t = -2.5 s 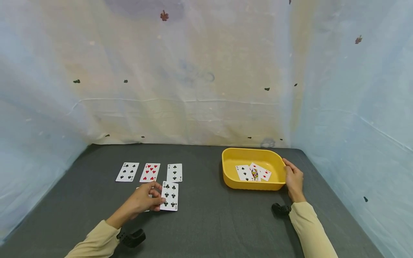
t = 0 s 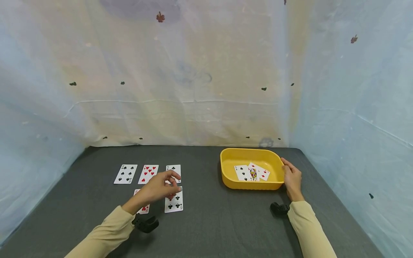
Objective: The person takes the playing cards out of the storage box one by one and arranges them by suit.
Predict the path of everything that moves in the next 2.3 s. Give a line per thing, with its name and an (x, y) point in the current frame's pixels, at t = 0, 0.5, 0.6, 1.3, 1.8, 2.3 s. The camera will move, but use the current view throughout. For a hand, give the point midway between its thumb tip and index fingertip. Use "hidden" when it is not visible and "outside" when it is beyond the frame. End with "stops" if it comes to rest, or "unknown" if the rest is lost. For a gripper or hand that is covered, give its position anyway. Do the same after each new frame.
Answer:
left hand: (178, 186) (196, 178) (200, 176) (222, 166) (231, 163) (239, 159)

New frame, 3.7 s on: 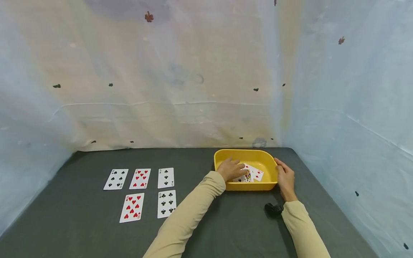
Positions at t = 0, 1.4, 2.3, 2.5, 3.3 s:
three of spades playing card: (239, 177) (243, 174) (243, 171) (242, 168) (238, 154)
left hand: (238, 175) (235, 173) (237, 165) (237, 163) (234, 153)

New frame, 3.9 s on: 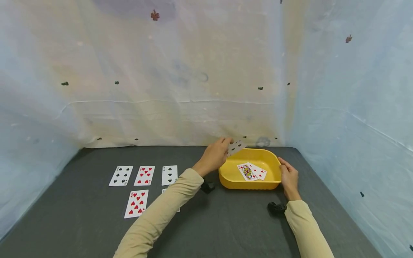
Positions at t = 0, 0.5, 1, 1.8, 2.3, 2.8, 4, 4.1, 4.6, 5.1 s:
three of spades playing card: (236, 147) (221, 147) (208, 151) (170, 159) (147, 167) (128, 178) (109, 203) (110, 203) stops
left hand: (229, 147) (215, 145) (200, 150) (160, 159) (139, 167) (118, 179) (97, 205) stops

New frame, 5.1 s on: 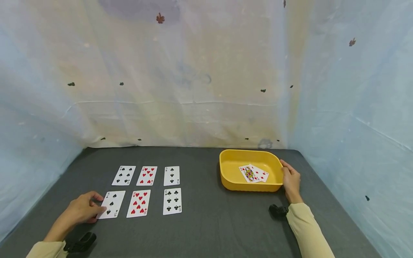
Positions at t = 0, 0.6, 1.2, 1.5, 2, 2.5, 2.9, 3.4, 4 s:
left hand: (99, 207) (105, 196) (130, 179) (141, 172) (162, 167) (182, 161) (191, 155) (210, 151) (231, 152)

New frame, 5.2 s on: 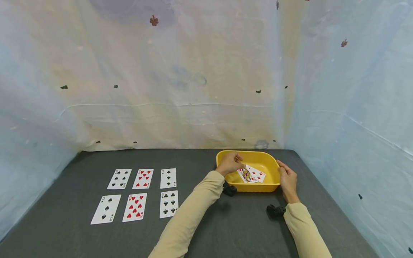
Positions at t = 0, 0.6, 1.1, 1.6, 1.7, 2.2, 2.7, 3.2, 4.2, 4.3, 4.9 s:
queen of diamonds playing card: (247, 175) (247, 175) (248, 175) (248, 176) (249, 176) (245, 177) (246, 177) (246, 174) (247, 167) (247, 165) (245, 158)
left hand: (242, 164) (242, 169) (245, 175) (249, 179) (249, 179) (242, 177) (243, 174) (242, 170) (245, 164) (245, 162) (240, 157)

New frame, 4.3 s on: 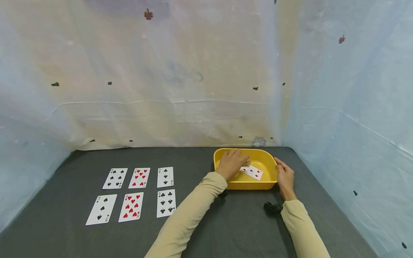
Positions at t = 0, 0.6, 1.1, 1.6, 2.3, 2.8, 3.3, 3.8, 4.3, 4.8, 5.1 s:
queen of diamonds playing card: (245, 163) (243, 156) (239, 151) (231, 149) (209, 146) (198, 155) (196, 165) (194, 172) (194, 174) stops
left hand: (243, 160) (238, 155) (234, 151) (226, 147) (201, 146) (190, 155) (187, 165) (186, 171) (185, 175) stops

